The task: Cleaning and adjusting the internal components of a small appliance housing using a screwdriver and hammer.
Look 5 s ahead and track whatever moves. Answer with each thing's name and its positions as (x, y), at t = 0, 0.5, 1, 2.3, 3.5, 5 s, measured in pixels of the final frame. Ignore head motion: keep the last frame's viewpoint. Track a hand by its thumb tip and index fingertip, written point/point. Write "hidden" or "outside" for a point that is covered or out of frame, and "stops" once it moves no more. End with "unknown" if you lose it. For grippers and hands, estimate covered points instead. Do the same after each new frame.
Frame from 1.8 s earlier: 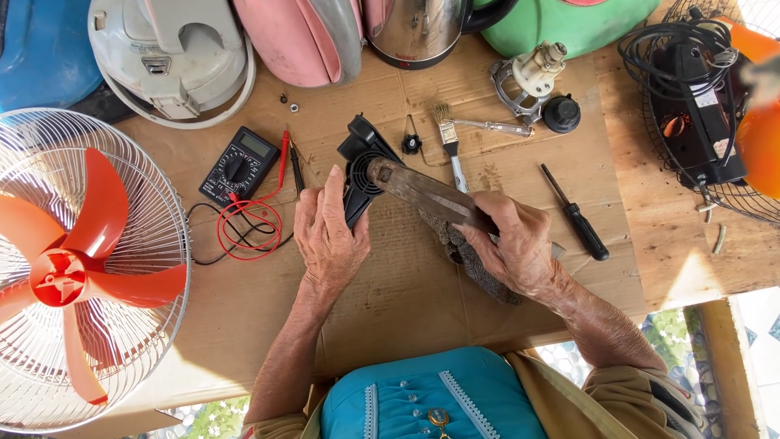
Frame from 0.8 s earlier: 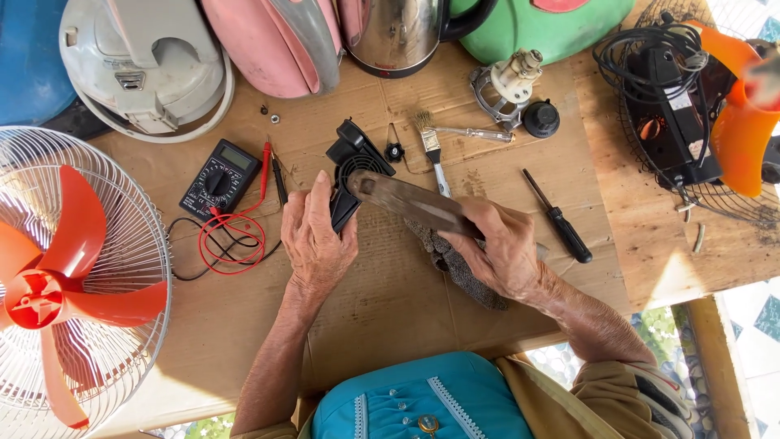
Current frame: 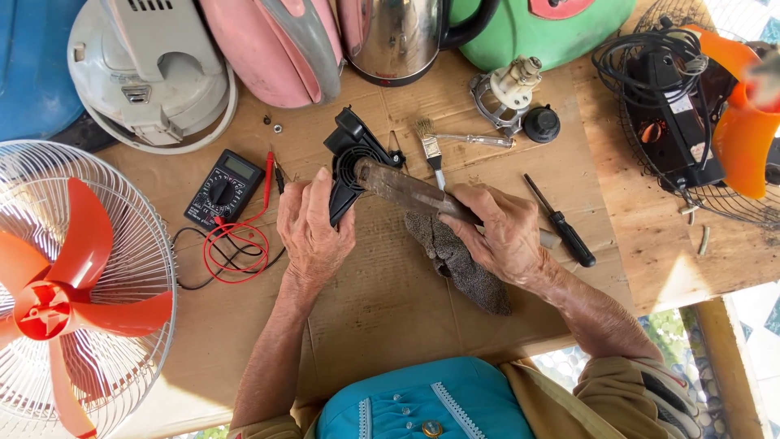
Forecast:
rusty claw hammer: (427, 198) (431, 205) (426, 208) (622, 196) (614, 229) (606, 231)
black plastic housing with round grille: (350, 162) (359, 159) (360, 155) (357, 187) (370, 182) (354, 204)
black-handled screwdriver: (562, 224) (562, 224) (562, 224) (562, 224) (445, 201) (315, 189)
left hand: (345, 196)/(322, 168) (352, 191)/(328, 164) (354, 191)/(335, 162) (346, 213)/(317, 185) (358, 210)/(356, 177) (334, 188)/(316, 178)
right hand: (446, 212)/(452, 192) (451, 218)/(456, 195) (444, 217)/(449, 195) (610, 230)/(633, 216) (457, 209)/(464, 192) (596, 240)/(627, 231)

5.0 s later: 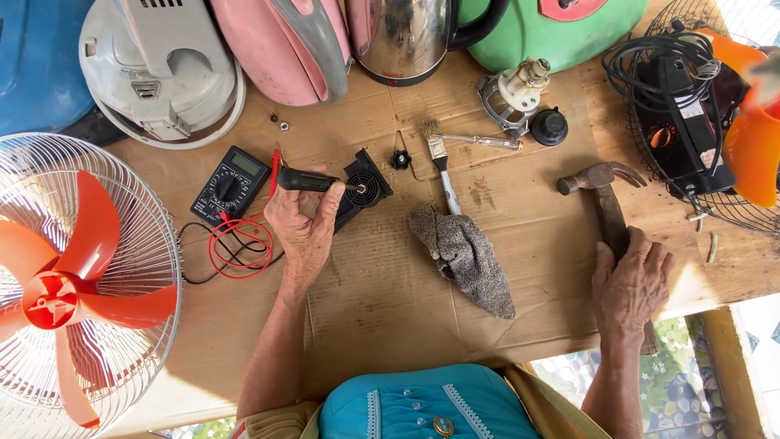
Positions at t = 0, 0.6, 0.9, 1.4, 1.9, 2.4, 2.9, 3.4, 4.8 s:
rusty claw hammer: (613, 232) (630, 200) (449, 184) (416, 193) (412, 192) (421, 197) (537, 171) (469, 184) (417, 182)
black-handled screwdriver: (319, 183) (350, 182) hidden hidden hidden hidden (343, 174) hidden hidden
left hand: (339, 182)/(321, 171) (367, 184)/(358, 169) (365, 186)/(349, 164) (349, 183)/(348, 176) (345, 184)/(347, 180) (338, 191)/(352, 182) (361, 180)/(348, 172) stops
right hand: (602, 241)/(634, 232) (584, 232)/(626, 218) (456, 205)/(471, 146) (430, 208)/(430, 168) (430, 204)/(424, 168) (445, 212)/(444, 186) (489, 212)/(528, 220) (462, 209)/(516, 180) (430, 202)/(435, 155)

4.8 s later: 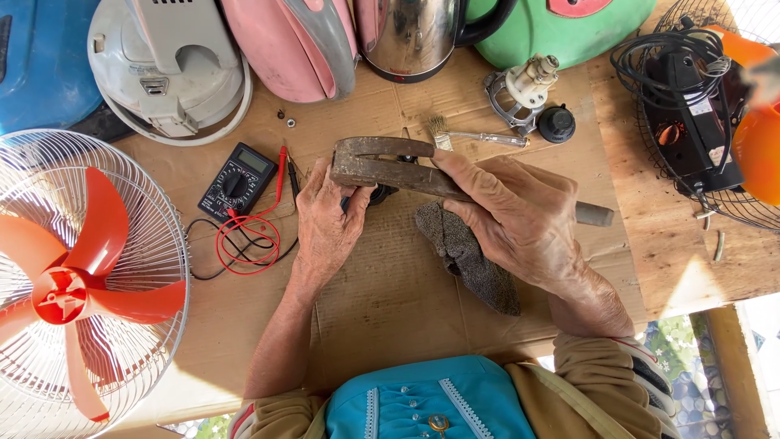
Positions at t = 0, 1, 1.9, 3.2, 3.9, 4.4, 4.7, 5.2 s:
rusty claw hammer: (433, 180) (440, 188) (439, 188) (628, 221) (629, 242) stops
black plastic housing with round grille: (379, 194) (379, 194) (379, 194) (379, 194) (371, 190) (318, 214) (339, 220) (352, 205)
black-handled screwdriver: hidden hidden hidden (538, 237) (551, 226) (551, 226) (551, 226) hidden
left hand: (366, 179)/(360, 168) (359, 187)/(354, 180) (377, 188)/(367, 163) (543, 235)/(547, 233) (371, 217)/(350, 188) (313, 217)/(314, 176) (321, 226)/(332, 185) (318, 218)/(325, 184)
right hand: (443, 201)/(449, 153) (451, 209)/(459, 164) (459, 200)/(462, 165) (618, 245)/(643, 215) (506, 232)/(507, 214) (435, 261)/(431, 230) (449, 230)/(447, 202) (492, 161)/(500, 145)

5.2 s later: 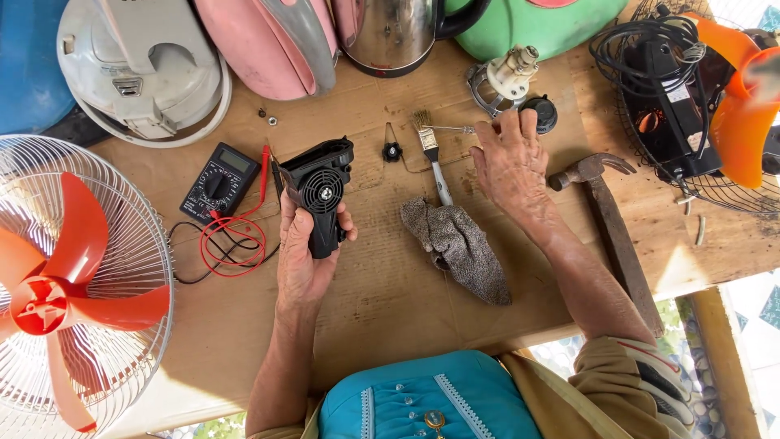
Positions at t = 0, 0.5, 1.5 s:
black plastic housing with round grille: (321, 194) (302, 196) (293, 175)
clear tester screwdriver: (467, 130) (465, 122) (464, 152)
left hand: (300, 213)/(306, 179) (283, 212)/(301, 179) (288, 201)/(302, 158)
right hand: (475, 151)/(481, 135) (485, 133)/(488, 123) (615, 195)/(608, 173)

